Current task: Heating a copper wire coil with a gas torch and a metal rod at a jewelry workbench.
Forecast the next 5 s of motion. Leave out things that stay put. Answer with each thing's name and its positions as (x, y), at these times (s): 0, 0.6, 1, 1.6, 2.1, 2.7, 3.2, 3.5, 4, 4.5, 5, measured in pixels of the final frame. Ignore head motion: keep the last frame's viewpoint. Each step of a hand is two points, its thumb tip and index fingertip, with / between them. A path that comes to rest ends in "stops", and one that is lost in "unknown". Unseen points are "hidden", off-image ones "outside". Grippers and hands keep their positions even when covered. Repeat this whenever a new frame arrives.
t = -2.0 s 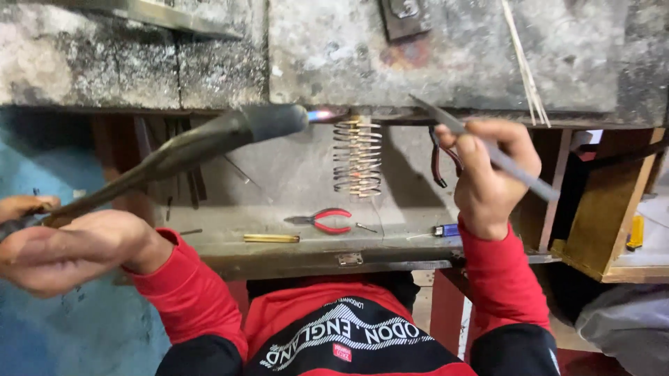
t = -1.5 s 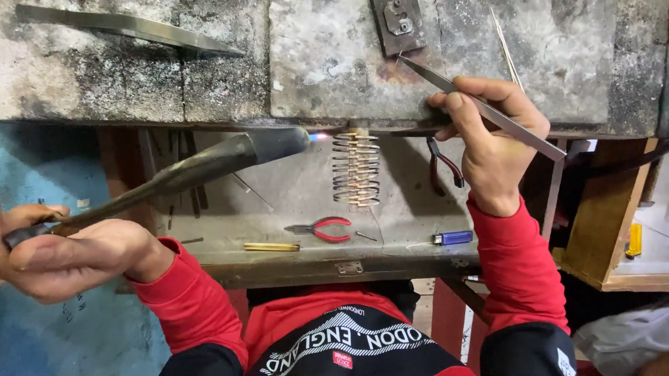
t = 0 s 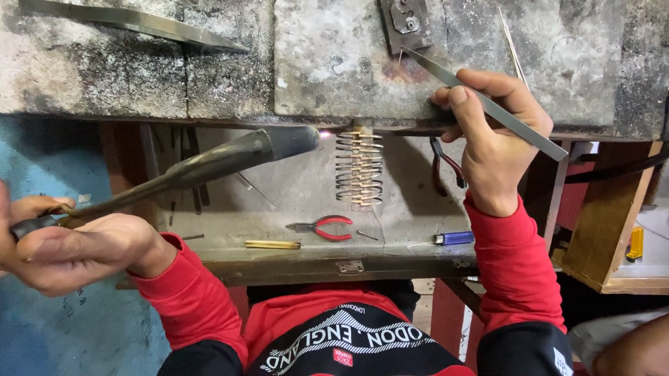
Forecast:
gas torch: (180, 174) (185, 179) (199, 198) (222, 208) (224, 207) stops
metal tweezers: (485, 103) (461, 154) (476, 191) (407, 247) (401, 249) stops
left hand: (32, 250)/(70, 226) (34, 246)/(11, 188) (56, 244)/(28, 176) (103, 238)/(86, 165) (101, 236)/(83, 166) (102, 238)/(83, 166) (106, 237)/(87, 166) (105, 237)/(87, 164) (103, 235)/(84, 167) (105, 233)/(90, 164) (106, 234)/(90, 166)
right hand: (458, 84)/(462, 77) (445, 134)/(453, 134) (459, 174)/(472, 173) (399, 244)/(410, 240) (394, 244)/(404, 243) (397, 243)/(407, 243) (396, 242)/(406, 242) (396, 241)/(405, 241) stops

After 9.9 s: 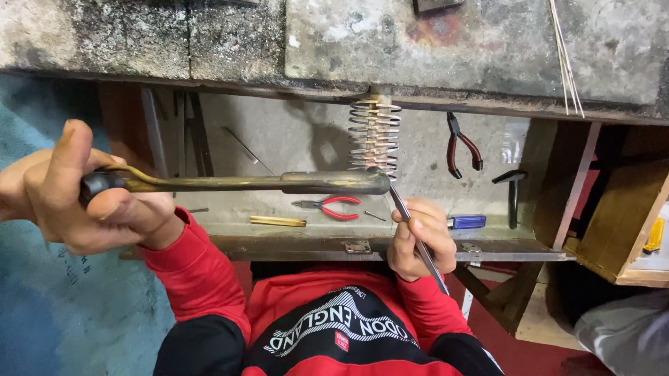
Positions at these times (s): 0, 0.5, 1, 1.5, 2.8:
gas torch: (234, 184) (234, 182) (235, 183) (234, 183) (203, 160)
left hand: (105, 206)/(82, 129) (102, 207)/(84, 127) (102, 205)/(86, 127) (100, 210)/(86, 130) (51, 221)/(14, 147)
right hand: (407, 225)/(414, 226) (404, 226)/(413, 225) (406, 226)/(411, 225) (409, 226)/(415, 227) (419, 221)/(429, 222)

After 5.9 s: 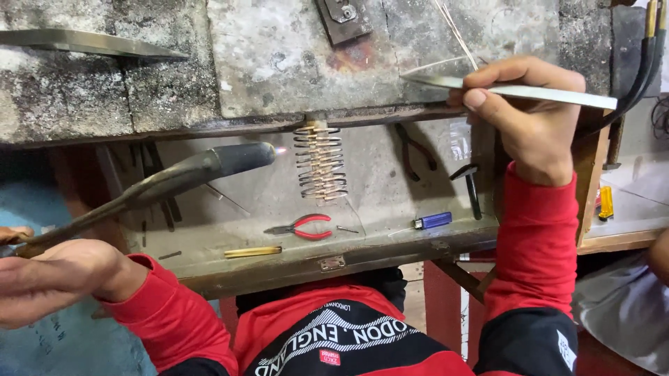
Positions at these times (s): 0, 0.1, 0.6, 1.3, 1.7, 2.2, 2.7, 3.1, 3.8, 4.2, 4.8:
gas torch: (136, 194) (134, 195) (137, 203) (135, 199) (137, 199) (136, 198) (159, 221) (164, 224) (164, 224) (177, 221) (170, 218)
metal tweezers: (509, 91) (504, 95) (466, 129) (482, 129) (470, 121) (470, 121) (445, 180) (401, 234) (401, 238) (393, 238) (387, 236)
long thin solder wire: (437, 64) (440, 55) (437, 53) (433, 50) (433, 50) (433, 51) hidden hidden hidden hidden hidden
left hand: outside/(23, 280) outside/(26, 273) outside/(29, 271) outside/(28, 270) outside/(30, 267) outside/(29, 269) (14, 277)/outside (19, 274)/outside (16, 274)/(1, 201) (34, 270)/(20, 196) (23, 268)/(8, 197)
right hand: (465, 91)/(471, 78) (460, 88)/(464, 82) (436, 114)/(445, 105) (463, 122)/(468, 109) (470, 110)/(463, 104) (463, 115)/(467, 106) (426, 167)/(435, 169) (387, 224)/(392, 223) (384, 227)/(389, 227) (387, 238)/(395, 233) (378, 229)/(383, 230)

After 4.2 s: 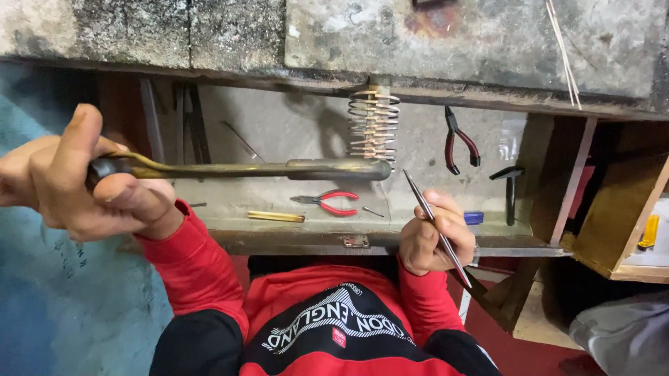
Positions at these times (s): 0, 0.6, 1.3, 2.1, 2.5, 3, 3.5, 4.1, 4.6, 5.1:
left hand: (108, 191)/(96, 116) (98, 187)/(86, 115) (104, 192)/(88, 118) (98, 200)/(78, 124) (101, 198)/(80, 122) (102, 194)/(88, 118) (101, 193)/(77, 116) (106, 192)/(90, 117) stops
right hand: (431, 228)/(440, 223) (425, 216)/(431, 218) stops

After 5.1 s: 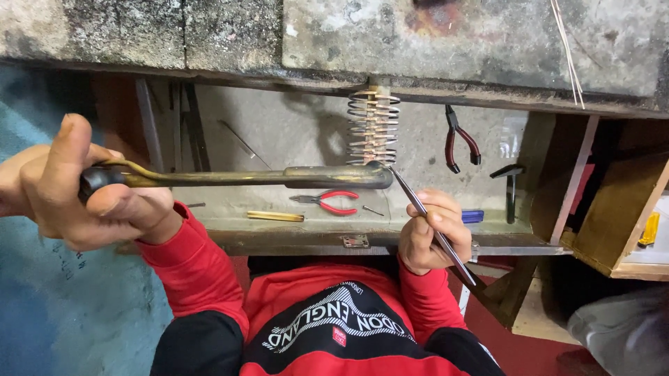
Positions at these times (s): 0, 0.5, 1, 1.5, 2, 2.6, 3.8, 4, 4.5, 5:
gas torch: (235, 178) (223, 167) (227, 173) (228, 177) (226, 180) (228, 179) (232, 178) (231, 178) (190, 180) (200, 176)
metal tweezers: (433, 226) (432, 226) (430, 228) (428, 230) (426, 227) (427, 228) (432, 223) (432, 223) (536, 154) (551, 122)
long thin solder wire: hidden hidden hidden hidden hidden hidden (454, 159) (460, 149) (510, 58) (509, 35)
left hand: (100, 204)/(83, 124) (87, 199)/(74, 123) (92, 192)/(84, 121) (91, 197)/(80, 123) (89, 202)/(74, 125) (92, 203)/(75, 124) (94, 203)/(79, 123) (95, 201)/(80, 123) (41, 230)/(60, 189) (52, 212)/(23, 144)
right hand: (423, 221)/(432, 219) (423, 220)/(432, 220) (423, 224)/(432, 226) (420, 224)/(428, 225) (418, 223)/(426, 224) (416, 220)/(425, 221) (423, 219)/(433, 221) (424, 218)/(434, 220) (522, 136)/(524, 135) (550, 104)/(546, 101)

